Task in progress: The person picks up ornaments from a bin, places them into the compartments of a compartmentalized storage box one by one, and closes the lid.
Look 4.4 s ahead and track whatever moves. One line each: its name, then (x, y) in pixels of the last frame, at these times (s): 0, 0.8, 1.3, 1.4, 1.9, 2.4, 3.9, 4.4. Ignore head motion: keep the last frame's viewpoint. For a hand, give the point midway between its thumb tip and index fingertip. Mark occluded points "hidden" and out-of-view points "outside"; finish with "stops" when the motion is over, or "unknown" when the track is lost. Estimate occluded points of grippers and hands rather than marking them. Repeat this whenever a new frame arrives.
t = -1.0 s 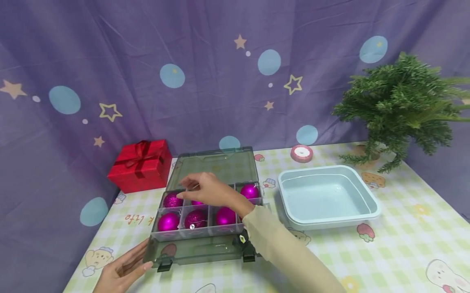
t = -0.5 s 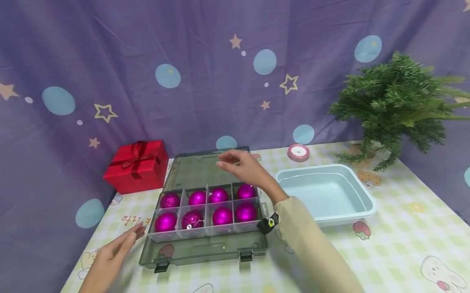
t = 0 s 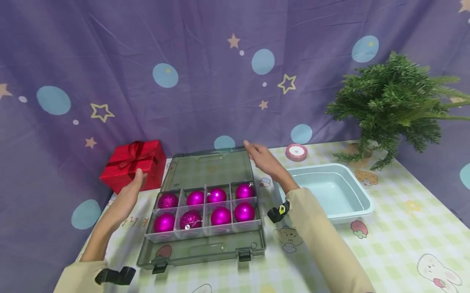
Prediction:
translucent gray storage box with hinged lid: (206, 208) (206, 208) (206, 208) (205, 208) (205, 206) (205, 201) (204, 212) (204, 219)
left hand: (140, 174) (148, 164) (150, 164) (149, 164) (147, 162) (140, 157) (124, 189) (127, 215)
right hand: (240, 146) (247, 148) (244, 150) (244, 151) (243, 148) (242, 139) (256, 171) (253, 190)

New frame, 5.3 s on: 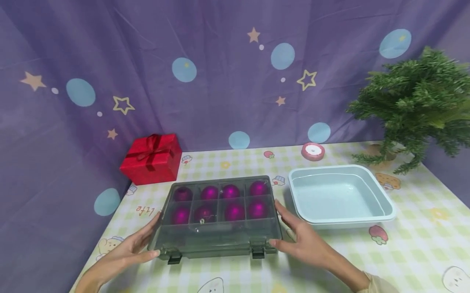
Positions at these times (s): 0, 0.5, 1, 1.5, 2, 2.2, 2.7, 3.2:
right hand: (266, 218) (266, 223) (266, 227) (265, 228) (262, 233) (261, 233) (261, 230) (261, 229)

